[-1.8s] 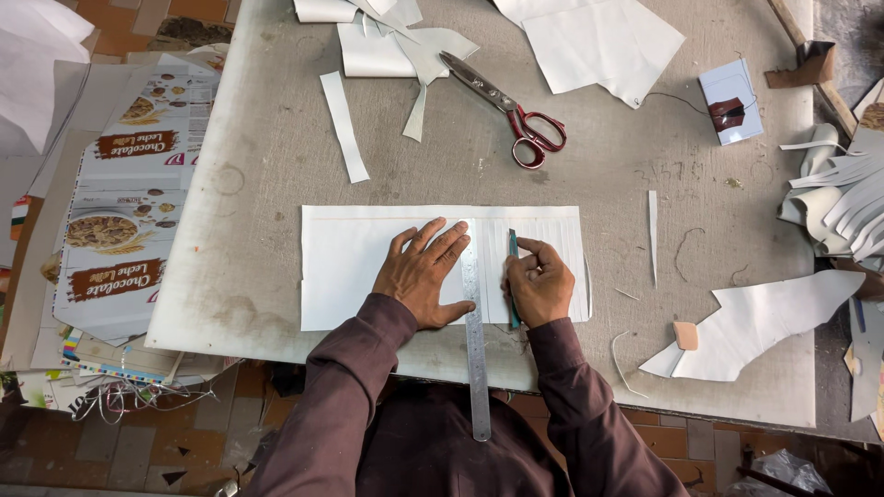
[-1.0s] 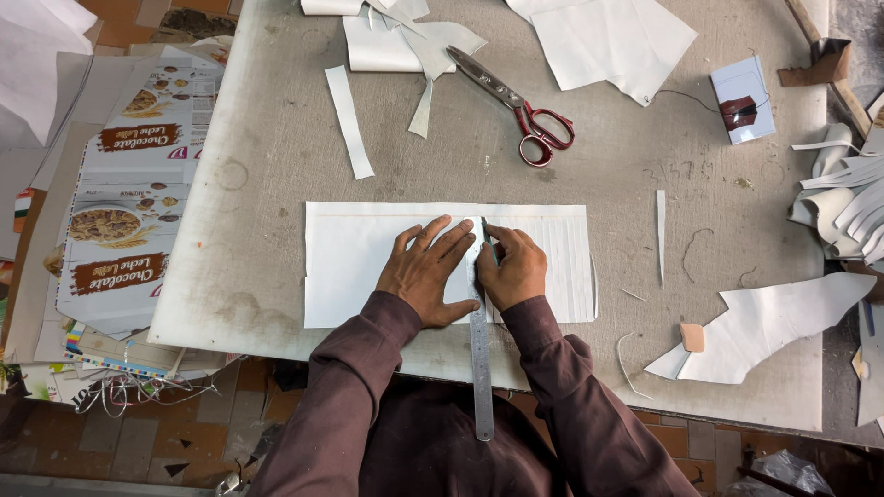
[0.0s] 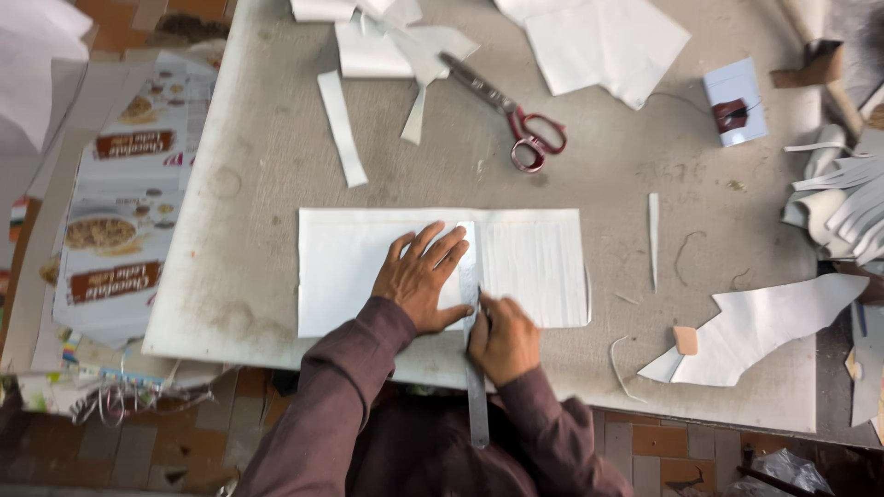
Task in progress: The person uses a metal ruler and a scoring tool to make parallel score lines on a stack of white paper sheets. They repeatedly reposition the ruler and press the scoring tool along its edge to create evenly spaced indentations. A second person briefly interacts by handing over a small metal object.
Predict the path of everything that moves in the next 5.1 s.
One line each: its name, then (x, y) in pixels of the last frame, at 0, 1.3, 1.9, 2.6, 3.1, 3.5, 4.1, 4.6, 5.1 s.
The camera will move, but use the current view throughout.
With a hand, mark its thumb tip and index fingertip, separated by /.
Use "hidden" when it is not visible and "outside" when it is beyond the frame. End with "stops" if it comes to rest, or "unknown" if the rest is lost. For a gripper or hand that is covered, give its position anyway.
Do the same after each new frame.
green scoring knife: (486, 318) (494, 388) (488, 407) (491, 408) (492, 409) (493, 411) stops
right hand: (484, 315)/(482, 298) (476, 367)/(474, 356) (466, 405)/(459, 398) (469, 407)/(460, 402) (469, 407)/(461, 404) (470, 408)/(460, 405) (469, 411)/(462, 413) (471, 414)/(464, 418) (475, 418)/(476, 408)

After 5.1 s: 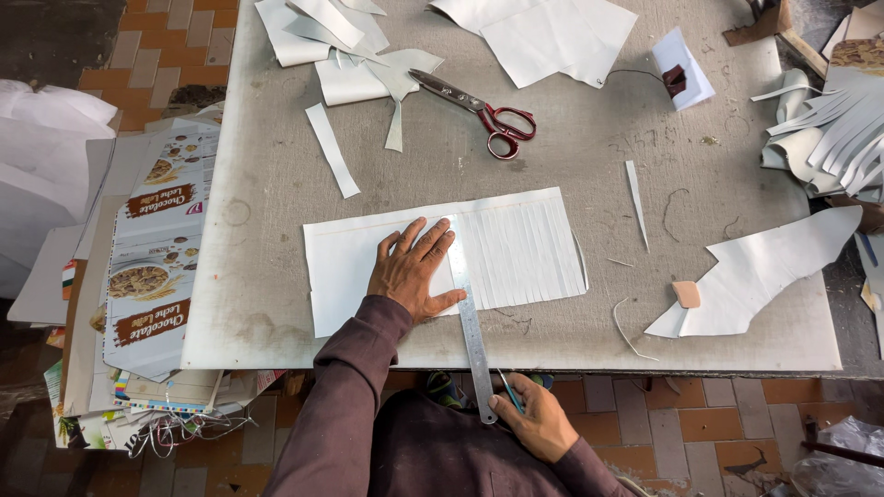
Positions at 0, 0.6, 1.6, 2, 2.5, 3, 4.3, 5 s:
green scoring knife: (514, 396) (532, 369) (475, 251) (473, 247) (479, 291) (511, 362) (487, 395) (510, 365)
right hand: (494, 400)/(495, 393) (523, 352)/(525, 342) (467, 241)/(470, 227) (465, 238)/(468, 227) (476, 285)/(475, 274) (507, 368)/(508, 351) (486, 397)/(483, 389) (504, 363)/(505, 350)

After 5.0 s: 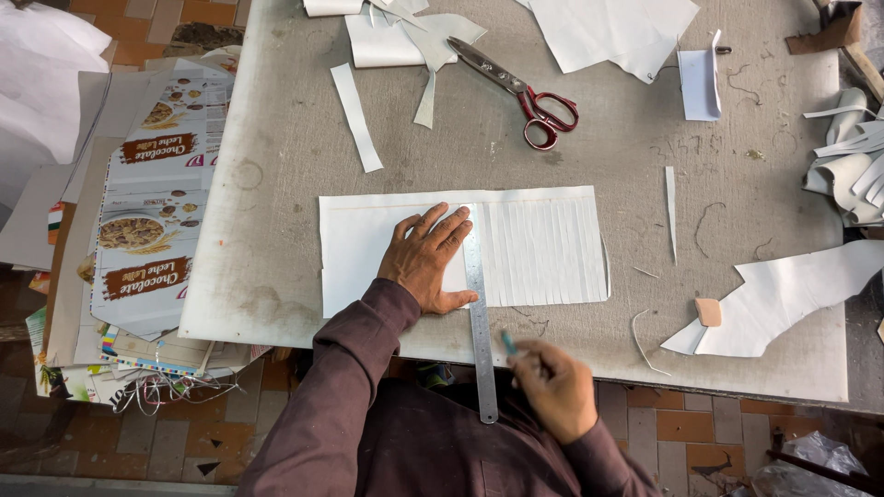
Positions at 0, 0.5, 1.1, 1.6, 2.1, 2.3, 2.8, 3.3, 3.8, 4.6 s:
green scoring knife: (518, 362) (491, 248) (489, 242) (491, 299) (510, 379) (495, 392) (487, 388) (486, 386) (531, 334) (483, 241)
right hand: (513, 360)/(513, 346) (483, 232)/(487, 218) (482, 229)/(485, 219) (488, 295)/(489, 284) (509, 379)/(509, 368) (496, 392)/(494, 385) (487, 389)/(484, 388) (485, 388)/(483, 388) (524, 323)/(529, 311) (477, 230)/(480, 216)

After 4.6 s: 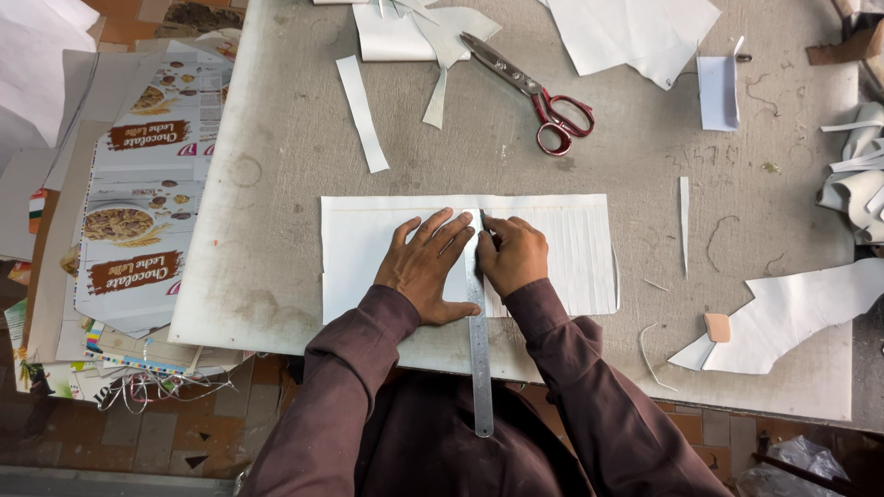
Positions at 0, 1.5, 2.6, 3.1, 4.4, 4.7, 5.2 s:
green scoring knife: (489, 246) (483, 398) (495, 267) (484, 250) (496, 390) (497, 399) (497, 401)
right hand: (483, 234)/(486, 220) (482, 398)/(478, 401) (489, 249)/(492, 231) (479, 236)/(482, 217) (488, 393)/(492, 383) (475, 406)/(480, 397) (474, 405)/(479, 395)

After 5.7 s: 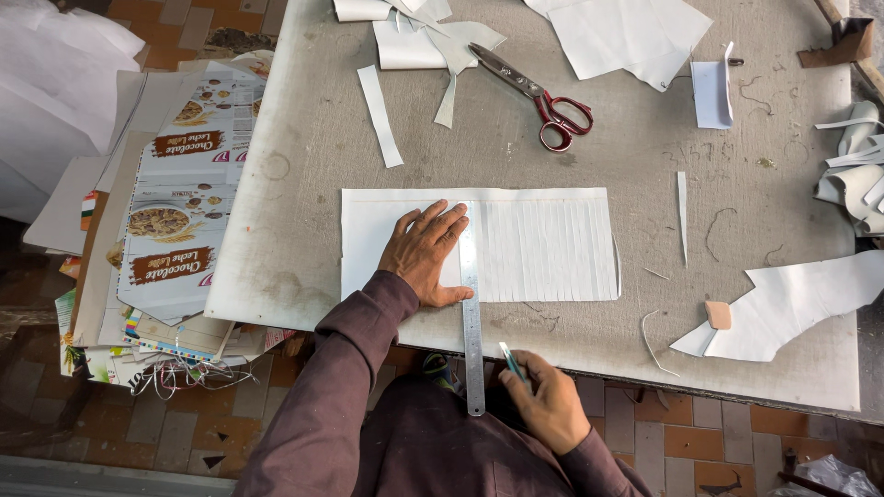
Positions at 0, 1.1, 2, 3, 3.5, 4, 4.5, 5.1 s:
green scoring knife: (517, 371) (484, 238) (503, 363) (495, 384) (506, 381) (523, 323) (483, 248) (478, 239)
right hand: (506, 374)/(509, 359) (479, 227)/(479, 213) (500, 365)/(500, 354) (474, 390)/(482, 384) (489, 385)/(496, 368) (518, 308)/(521, 295) (474, 232)/(480, 211) (470, 229)/(474, 212)

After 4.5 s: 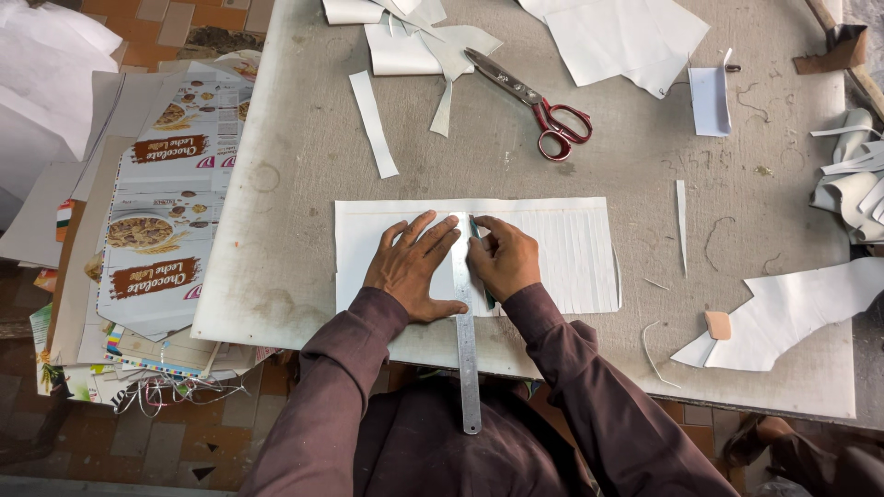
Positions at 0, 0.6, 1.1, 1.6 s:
green scoring knife: (482, 260) (477, 250) (479, 284) (485, 349)
right hand: (474, 244)/(478, 221) (468, 240)/(473, 222) (469, 265)/(471, 255) (477, 346)/(478, 330)

